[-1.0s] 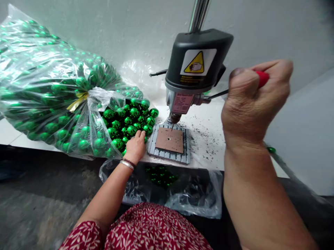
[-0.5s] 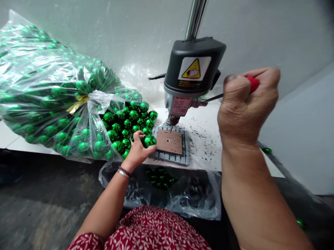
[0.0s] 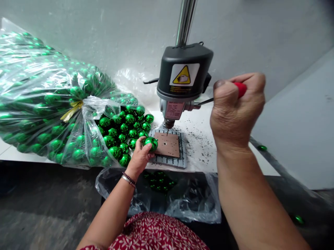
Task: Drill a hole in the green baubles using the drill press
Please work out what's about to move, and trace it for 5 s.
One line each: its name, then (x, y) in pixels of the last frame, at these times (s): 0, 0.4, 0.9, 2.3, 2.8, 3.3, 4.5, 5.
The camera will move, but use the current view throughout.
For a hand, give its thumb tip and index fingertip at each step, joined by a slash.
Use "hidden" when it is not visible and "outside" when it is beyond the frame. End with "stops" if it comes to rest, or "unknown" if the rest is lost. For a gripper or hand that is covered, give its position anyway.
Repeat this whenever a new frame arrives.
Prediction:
drill press lever with red knob: (240, 89) (241, 88) (239, 89) (234, 113) (226, 125) (222, 131) (243, 88) (243, 92)
shiny green bauble: (150, 144) (155, 138) (161, 138) (167, 140) (167, 140) (167, 140) (153, 179) hidden
shiny green bauble: (124, 160) (124, 160) (124, 160) (124, 160) (124, 160) (124, 160) (124, 160) (132, 158)
left hand: (151, 143)/(147, 136) (160, 138)/(155, 132) (166, 140)/(162, 131) (172, 147)/(167, 133) (172, 147)/(167, 135) (172, 147)/(167, 133) (156, 179)/(153, 162) (135, 164)/(135, 150)
right hand: (219, 82)/(224, 88) (223, 78)/(225, 88) (217, 80)/(226, 88) (218, 107)/(220, 111) (214, 115)/(215, 120) (212, 122)/(212, 124) (231, 81)/(223, 87) (230, 83)/(224, 91)

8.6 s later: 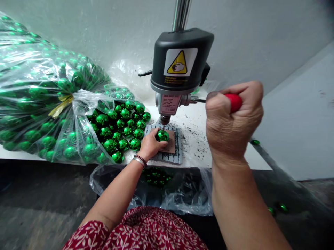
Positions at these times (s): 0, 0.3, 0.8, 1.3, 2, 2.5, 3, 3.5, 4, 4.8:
drill press lever with red knob: (233, 103) (230, 108) (221, 119) (232, 96) (240, 72) (234, 76) (233, 83) (235, 82) stops
shiny green bauble: (162, 136) (162, 136) (162, 136) (162, 136) (145, 161) hidden hidden hidden hidden hidden
shiny green bauble: (135, 144) (135, 144) (135, 144) (135, 144) (135, 144) (135, 144) (136, 144) (138, 142) (147, 136) (159, 135)
left hand: (167, 143)/(160, 128) (167, 143)/(160, 128) (167, 143)/(161, 129) (167, 144)/(162, 131) (141, 159)/(148, 156) (136, 160)/(138, 151) (138, 151)/(137, 137) (134, 138)/(137, 133) (152, 137)/(146, 129) (163, 140)/(159, 128)
right hand: (215, 93)/(219, 98) (215, 101)/(216, 104) (209, 110)/(210, 113) (212, 91)/(215, 96) (224, 68)/(222, 73) (215, 73)/(219, 78) (213, 75)/(217, 81) (214, 77)/(220, 81) (218, 74)/(221, 82) (226, 70)/(223, 83)

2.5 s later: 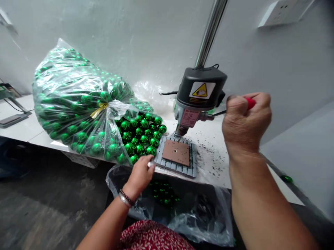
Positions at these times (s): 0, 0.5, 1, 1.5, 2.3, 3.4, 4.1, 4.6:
drill press lever with red knob: (249, 103) (248, 107) (249, 107) (250, 107) (251, 107) (245, 127) (233, 141) (252, 108)
shiny green bauble: (150, 151) (152, 151) (157, 148) (164, 145) (175, 146) (178, 148) (178, 148) (176, 150)
left hand: (152, 165)/(154, 157) (153, 157)/(153, 144) (155, 142)/(156, 140) (169, 146)/(164, 139) (178, 151)/(175, 140) (181, 154)/(177, 140) (182, 154)/(177, 141) (181, 156)/(177, 144)
right hand: (233, 99)/(236, 103) (231, 100)/(234, 105) (232, 101)/(237, 105) (235, 100)/(237, 106) (242, 97)/(240, 107) (232, 120)/(231, 122) (222, 133)/(222, 136) (238, 102)/(237, 109)

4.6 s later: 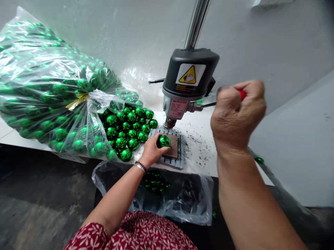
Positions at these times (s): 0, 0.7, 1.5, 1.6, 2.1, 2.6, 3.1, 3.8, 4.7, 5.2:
drill press lever with red knob: (241, 95) (240, 100) (240, 101) (240, 100) (240, 101) (240, 101) (240, 101) (243, 63) (247, 76) (232, 115)
shiny green bauble: (126, 154) (127, 154) (150, 144) (153, 143) (160, 139) (161, 138) (160, 137) (161, 137) (166, 140) (166, 139)
left hand: (169, 148)/(165, 137) (127, 162)/(128, 147) (154, 145)/(150, 136) (159, 146)/(153, 136) (164, 141)/(162, 135) (166, 140)/(164, 136) (164, 142)/(163, 134) (164, 138)/(161, 130) (170, 146)/(166, 132) (170, 146)/(165, 132)
right hand: (227, 88)/(226, 97) (228, 90)/(223, 95) (225, 90)/(227, 98) (225, 91)/(227, 98) (225, 92)/(228, 98) (226, 88)/(229, 98) (225, 92)/(227, 98) (232, 55)/(237, 68) (229, 70)/(237, 82) (220, 107)/(219, 112)

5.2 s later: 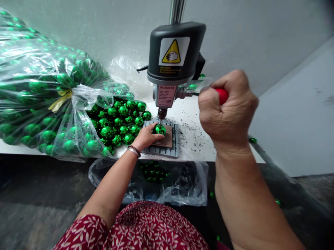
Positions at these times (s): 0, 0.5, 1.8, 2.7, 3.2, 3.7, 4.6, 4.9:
drill press lever with red knob: (221, 96) (215, 104) (229, 37) (231, 38) (231, 37) stops
shiny green bauble: (129, 139) (129, 139) (129, 139) (133, 138) (136, 136) (141, 138) (155, 128) (159, 130)
left hand: (164, 137)/(158, 123) (164, 136)/(159, 123) (161, 142)/(158, 133) (135, 145)/(131, 132) (133, 133)/(135, 128) (139, 137)/(141, 136) (160, 132)/(155, 123) (162, 136)/(158, 124)
right hand: (208, 89)/(208, 94) (205, 99)/(204, 102) (214, 35)/(216, 50) (218, 34)/(222, 47) (217, 34)/(222, 47) unknown

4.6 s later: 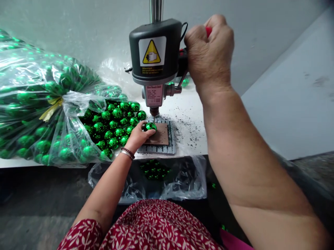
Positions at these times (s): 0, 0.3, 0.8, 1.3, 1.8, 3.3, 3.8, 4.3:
drill press lever with red knob: (208, 32) (208, 32) (212, 44) (207, 88) (202, 101) hidden hidden (195, 42)
shiny green bauble: (150, 128) (154, 130) (154, 130) (155, 130) (155, 131) (153, 186) hidden hidden
shiny green bauble: (124, 140) (124, 140) (124, 140) (124, 140) (124, 140) (123, 141) (128, 138) (138, 132)
left hand: (155, 131)/(150, 123) (158, 135)/(153, 123) (159, 135)/(154, 123) (160, 136)/(154, 123) (159, 136)/(154, 123) (127, 144)/(126, 134) (134, 144)/(128, 133) (143, 130)/(142, 129)
right hand: (194, 27)/(204, 39) (193, 29)/(203, 41) (197, 40)/(204, 50) (193, 82)/(197, 86) (188, 96)/(191, 97) unknown

